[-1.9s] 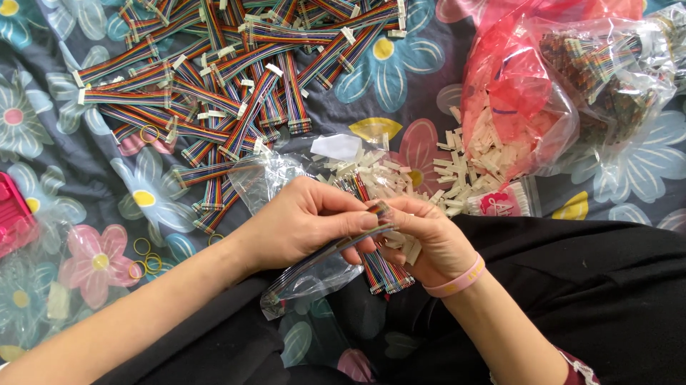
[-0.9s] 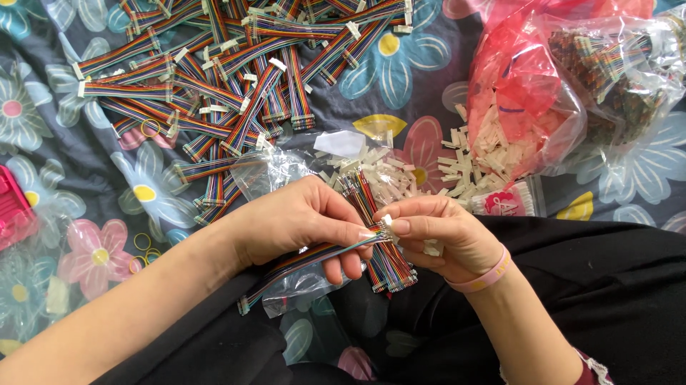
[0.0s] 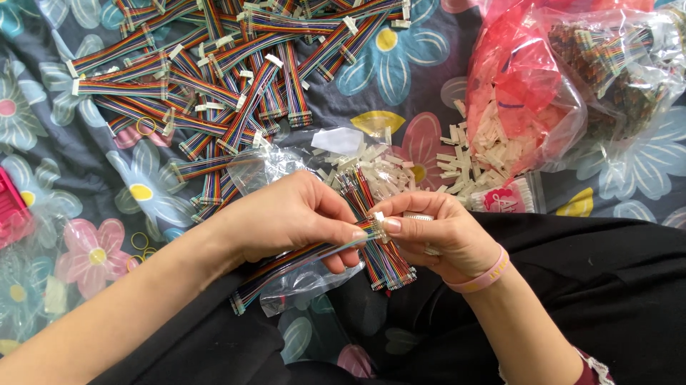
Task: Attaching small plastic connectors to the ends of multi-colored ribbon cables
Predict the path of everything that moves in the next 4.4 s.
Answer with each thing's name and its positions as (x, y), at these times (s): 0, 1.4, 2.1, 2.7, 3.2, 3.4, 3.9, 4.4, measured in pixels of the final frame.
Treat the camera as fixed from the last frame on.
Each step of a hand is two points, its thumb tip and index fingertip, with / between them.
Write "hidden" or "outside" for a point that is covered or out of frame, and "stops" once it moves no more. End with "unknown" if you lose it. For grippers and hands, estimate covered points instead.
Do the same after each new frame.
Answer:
rainbow ribbon cable: (300, 258) (303, 260) (308, 258) (309, 259) (321, 246) (336, 226) (347, 193) (350, 194)
small white plastic connector: (379, 222) (378, 219) (380, 214) (379, 212) (388, 199) (371, 147) (342, 114) (337, 114)
handful of white plastic connectors: (424, 230) (421, 221) (422, 219) (422, 217) (438, 203) (444, 205) hidden hidden
left hand: (359, 242)/(362, 249) (356, 237)/(367, 252) (361, 229)/(364, 250) (362, 223)/(367, 248) (360, 225)/(367, 240) (358, 183)/(359, 192) (361, 181)/(365, 174) (364, 195)/(368, 187)
right hand: (386, 228)/(377, 215) (379, 223)/(377, 215) (378, 216)/(378, 207) (378, 215)/(378, 206) (395, 205)/(394, 193) (434, 156)/(417, 161) (358, 227)/(361, 238) (361, 223)/(370, 234)

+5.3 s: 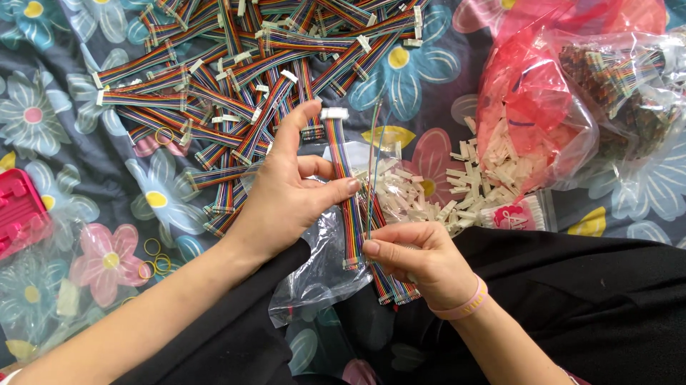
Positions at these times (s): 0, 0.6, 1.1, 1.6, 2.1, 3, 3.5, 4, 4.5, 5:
rainbow ribbon cable: (346, 190) (353, 183) (332, 221) (320, 273) (315, 284) (325, 256) (381, 210) (255, 122) stops
small white plastic connector: (334, 112) (347, 105) (328, 139) (359, 178) (383, 207) (389, 205) (390, 201) (259, 63) (263, 75) (263, 75)
handful of white plastic connectors: hidden hidden hidden hidden (434, 257) (432, 260) (426, 259) (436, 259) (445, 259) (453, 259)
left hand: (357, 186)/(322, 109) (374, 214)/(381, 211) (359, 176)/(370, 178) (390, 234)/(383, 250) (395, 256)/(392, 267) (381, 232)/(372, 242) (387, 220)/(379, 236) (253, 102)/(241, 78) (377, 267)/(382, 241) (382, 247)/(401, 252)
right hand: (366, 249)/(364, 252) (366, 245)/(367, 252) (339, 276)/(339, 287) (405, 215)/(396, 220) (397, 219)/(395, 228) (403, 218)/(409, 236) (401, 214)/(411, 239) (390, 282)/(424, 277) (397, 267)/(411, 284) (414, 227)/(426, 270)

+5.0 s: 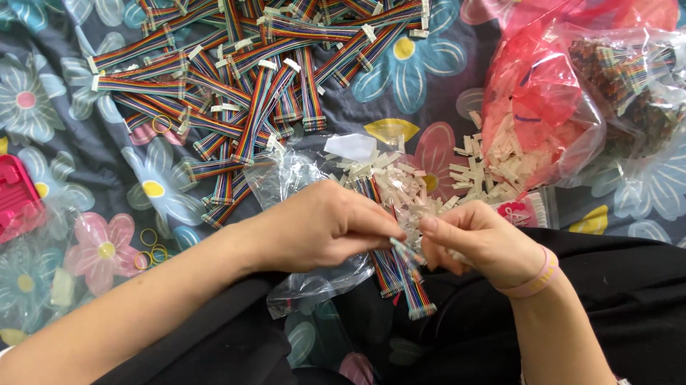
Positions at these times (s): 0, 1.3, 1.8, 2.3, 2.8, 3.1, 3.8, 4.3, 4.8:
rainbow ribbon cable: (399, 246) (382, 124) (374, 130) (363, 152) (342, 202) (357, 267) (354, 250) stops
handful of white plastic connectors: (456, 253) (427, 261) hidden hidden hidden (452, 246) (441, 246) (448, 246) (440, 246)
left hand: (385, 240)/(405, 246) (402, 207)/(416, 223) (397, 194)/(406, 188) (382, 165)/(397, 184) (360, 140)/(378, 155) (410, 236)/(407, 253) (420, 220)/(407, 245) (408, 210)/(411, 223) (409, 217)/(417, 227)
right hand: (417, 221)/(428, 264) (396, 217)/(417, 262) (384, 223)/(404, 263) (372, 231)/(369, 243) (382, 247)/(370, 249) (425, 197)/(396, 205) (423, 189)/(413, 191) (427, 185)/(441, 242) (427, 196)/(442, 247)

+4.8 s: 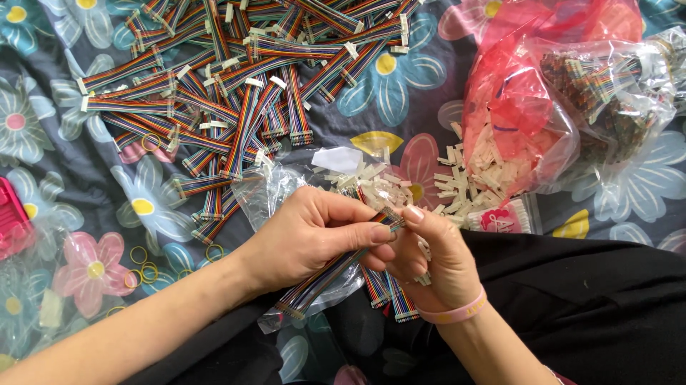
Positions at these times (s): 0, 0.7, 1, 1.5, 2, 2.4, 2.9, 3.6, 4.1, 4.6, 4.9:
rainbow ribbon cable: (338, 264) (316, 173) (347, 234) (357, 223) (359, 234) (304, 253) (299, 255) (295, 259) (296, 257) (305, 258) (307, 258)
small white plastic connector: hidden hidden (392, 223) (388, 224) (385, 224) (387, 238) (380, 239) (377, 240) (377, 240) (376, 240) (367, 245)
handful of white plastic connectors: (423, 262) (412, 244) (417, 245) (418, 255) (426, 254) (430, 249) (427, 253) (422, 251) (422, 250) (419, 243) (409, 249)
left hand: (390, 236)/(398, 245) (329, 131)/(349, 132) (376, 238)/(366, 259) (387, 226)/(395, 244) (385, 244)/(394, 257) (374, 252)/(362, 273) (368, 250)/(360, 266) (365, 257)/(354, 271) (365, 256)/(359, 268) (365, 259)/(356, 268) (358, 259)/(352, 274)
right hand: (409, 212)/(425, 263) (404, 222)/(387, 213) (391, 224)/(384, 206) (391, 223)/(373, 229) (389, 237)/(368, 228) (394, 244)/(380, 235) (387, 243)/(369, 230) (386, 243)/(372, 235) (386, 245)/(374, 235) (380, 246)/(374, 237) (365, 253)/(364, 245)

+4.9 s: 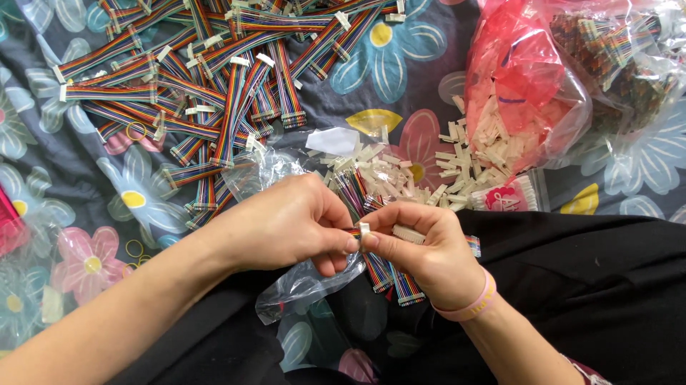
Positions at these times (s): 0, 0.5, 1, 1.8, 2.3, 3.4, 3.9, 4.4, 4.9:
rainbow ribbon cable: (300, 248) (301, 249) (298, 250) (303, 242) (318, 228) hidden (193, 83) stops
small white plastic connector: (363, 232) (368, 228) (365, 230) (371, 223) (377, 214) (303, 98) (239, 71) stops
rainbow ribbon cable: (420, 222) (420, 222) (420, 222) (420, 222) (420, 222) (420, 222) (392, 231) (342, 175) (348, 141)
handful of white plastic connectors: (408, 234) (413, 232) (411, 233) (415, 230) (417, 223) hidden hidden (405, 256) hidden
left hand: (355, 247)/(348, 262) (355, 240)/(340, 265) (351, 238)/(338, 264) (353, 236)/(330, 262) (365, 229)/(348, 237) (294, 136)/(287, 91) (350, 229)/(349, 231) (354, 182)/(348, 197) (369, 209)/(381, 199)
right hand: (362, 240)/(361, 231) (367, 237)/(366, 228) (365, 239)/(362, 230) (370, 236)/(372, 226) (378, 220)/(379, 213) (416, 192)/(416, 217) (422, 245)/(427, 239) (387, 221)/(367, 275) (359, 221)/(354, 237)

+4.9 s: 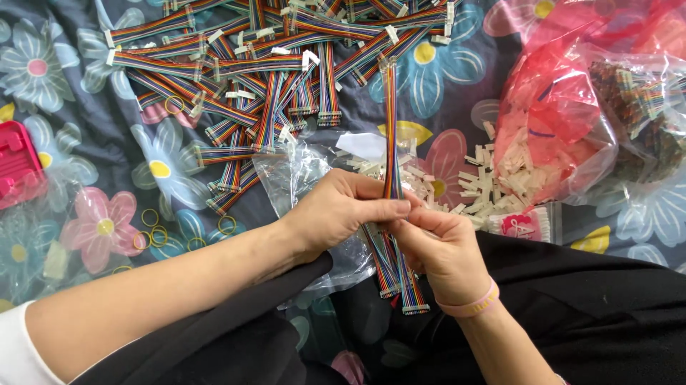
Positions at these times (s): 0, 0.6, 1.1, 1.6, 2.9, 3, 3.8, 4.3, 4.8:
rainbow ribbon cable: (391, 144) (369, 161) (357, 169) (367, 255) (366, 250) (365, 249) (364, 253) (365, 249) (380, 257)
left hand: (407, 209)/(418, 202) (372, 125)/(385, 132) (353, 101)/(367, 102) (413, 230)/(371, 244) (410, 226)/(400, 243) (413, 228)/(401, 246) (412, 227)/(396, 249) (410, 228)/(395, 248) (416, 232)/(405, 257)
right hand: (392, 220)/(384, 235) (384, 233)/(379, 248) (375, 249)/(360, 253) (422, 206)/(409, 206) (422, 211)/(414, 208) (419, 209)/(413, 208) (418, 207)/(409, 205) (420, 207)/(410, 202) (408, 214)/(402, 210)

